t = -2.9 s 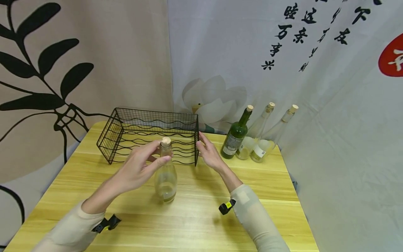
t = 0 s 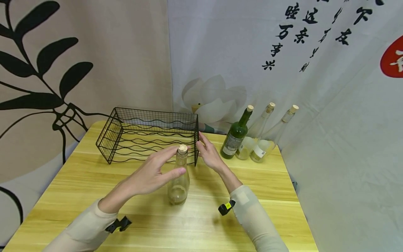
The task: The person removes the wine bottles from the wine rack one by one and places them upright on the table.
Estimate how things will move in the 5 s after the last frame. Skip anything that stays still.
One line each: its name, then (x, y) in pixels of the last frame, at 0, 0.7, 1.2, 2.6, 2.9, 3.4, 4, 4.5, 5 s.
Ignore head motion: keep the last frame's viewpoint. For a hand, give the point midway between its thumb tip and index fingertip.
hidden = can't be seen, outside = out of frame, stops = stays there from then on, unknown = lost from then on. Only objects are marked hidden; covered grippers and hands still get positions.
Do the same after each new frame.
left hand: (182, 158) (169, 149) (147, 139) (94, 122) (93, 126) (97, 132) stops

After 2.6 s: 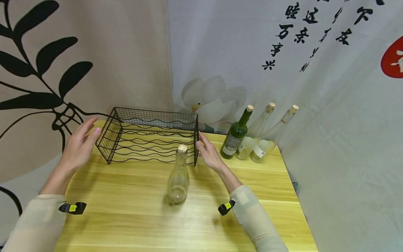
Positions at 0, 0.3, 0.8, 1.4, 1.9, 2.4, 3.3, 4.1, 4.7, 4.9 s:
left hand: (94, 122) (92, 126) (96, 132) stops
right hand: (194, 136) (195, 136) (195, 135) (194, 136) (195, 136) (195, 136) (198, 138) (187, 153) (179, 160) (175, 162)

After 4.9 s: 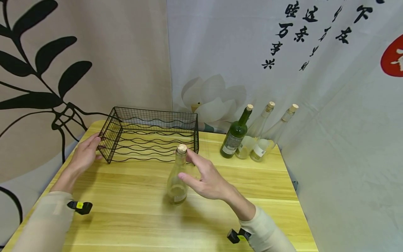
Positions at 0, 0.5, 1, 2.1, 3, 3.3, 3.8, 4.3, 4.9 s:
clear teardrop-shaped glass bottle with cork: (178, 179) (178, 179) (179, 179) (183, 178) (195, 173) (198, 171) (205, 166) (211, 156) (213, 149)
right hand: (175, 161) (174, 161) (174, 160) (180, 162) (193, 158) (197, 154) (205, 149) (212, 141) (214, 132)

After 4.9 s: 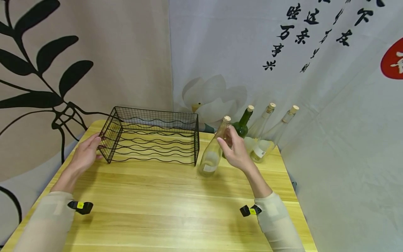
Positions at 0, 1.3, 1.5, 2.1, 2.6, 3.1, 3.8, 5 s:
clear teardrop-shaped glass bottle with cork: (213, 150) (217, 138) (217, 137) (217, 135) stops
right hand: (215, 133) (217, 122) (217, 121) (217, 118) (218, 116) stops

